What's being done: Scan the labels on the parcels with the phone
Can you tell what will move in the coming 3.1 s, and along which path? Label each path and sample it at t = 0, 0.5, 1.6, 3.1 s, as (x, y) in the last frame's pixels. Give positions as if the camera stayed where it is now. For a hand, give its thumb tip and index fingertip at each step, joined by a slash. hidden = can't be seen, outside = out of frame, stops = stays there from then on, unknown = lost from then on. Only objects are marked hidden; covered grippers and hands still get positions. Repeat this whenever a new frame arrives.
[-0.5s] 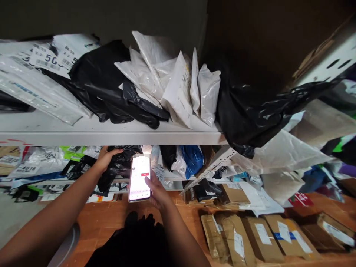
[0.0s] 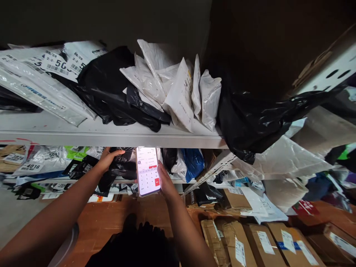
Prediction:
smartphone: (148, 171) (147, 171) (145, 173) (160, 180)
large black plastic parcel: (122, 165) (122, 165) (120, 167) (138, 168)
left hand: (126, 150)/(120, 147) (126, 150)/(120, 147) (126, 150)/(120, 147) (161, 146)/(160, 140)
right hand: (158, 164)/(150, 159) (155, 180)/(149, 162) (150, 192)/(148, 164) (152, 184)/(161, 176)

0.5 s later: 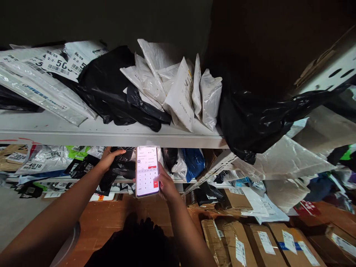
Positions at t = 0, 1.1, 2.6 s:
smartphone: (147, 171) (145, 173) (161, 180)
large black plastic parcel: (122, 165) (120, 167) (139, 167)
left hand: (126, 150)/(121, 147) (126, 150)/(120, 147) (162, 146)/(161, 140)
right hand: (155, 180)/(150, 162) (151, 191)/(149, 164) (152, 184)/(161, 176)

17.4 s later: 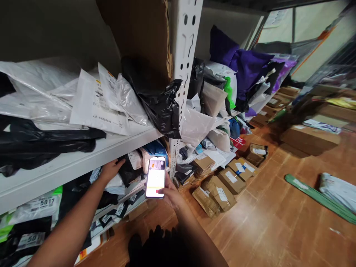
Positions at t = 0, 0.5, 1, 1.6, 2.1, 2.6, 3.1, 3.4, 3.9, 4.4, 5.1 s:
smartphone: (156, 177) (143, 188) (136, 173) (138, 173) (138, 173) (139, 173) (142, 181) (143, 183) (159, 195) (174, 197) (173, 198)
small black plastic parcel: (131, 168) (128, 165) (126, 168) (123, 171) (124, 171) (125, 170) (126, 169) (127, 169) (131, 168) (136, 168) (137, 169)
left hand: (125, 159)/(121, 163) (119, 165)/(119, 170) unknown
right hand: (158, 193)/(158, 169) (148, 181)/(142, 178) (144, 161)/(135, 163) (145, 161)/(136, 162) (145, 161)/(137, 161) (143, 184)/(140, 166) (144, 191)/(142, 173) (148, 199)/(143, 173) (167, 209)/(159, 183) (184, 204)/(178, 190) (179, 203)/(175, 189)

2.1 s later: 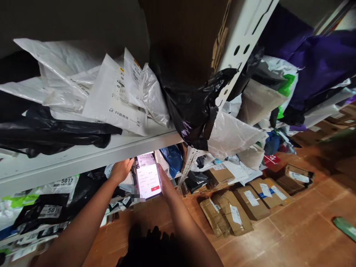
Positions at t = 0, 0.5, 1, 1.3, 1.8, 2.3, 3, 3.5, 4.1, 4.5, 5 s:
smartphone: (148, 176) (150, 179) (151, 187) (152, 191) (167, 208) (184, 214) (182, 213) (172, 177) (168, 181) (167, 197) (157, 186)
small black plastic parcel: (134, 170) (136, 169) (136, 169) (137, 170) (142, 170) (147, 172) (147, 173) (141, 176) (141, 176) (141, 176) hidden
pinkish white plastic parcel: (162, 162) (162, 162) (162, 162) (162, 162) (162, 162) (162, 162) (162, 162) (154, 166) (151, 166) (153, 171) (147, 167)
left hand: (133, 160)/(130, 166) (133, 160)/(129, 167) (133, 160)/(131, 167) (133, 159)/(131, 167) (136, 159)/(135, 158) (154, 154)/(152, 150) (157, 156)/(156, 152) (157, 156)/(156, 152) (157, 153)/(155, 147) (154, 164)/(158, 160) (152, 165)/(156, 157)
right hand: (158, 165)/(149, 162) (152, 194)/(152, 169) (151, 200)/(152, 176) (154, 213)/(153, 178) (175, 231)/(169, 194) (194, 227)/(189, 206) (188, 222)/(185, 202) (175, 183)/(174, 168) (172, 182)/(169, 173) (171, 200)/(170, 188) (171, 177)/(156, 174)

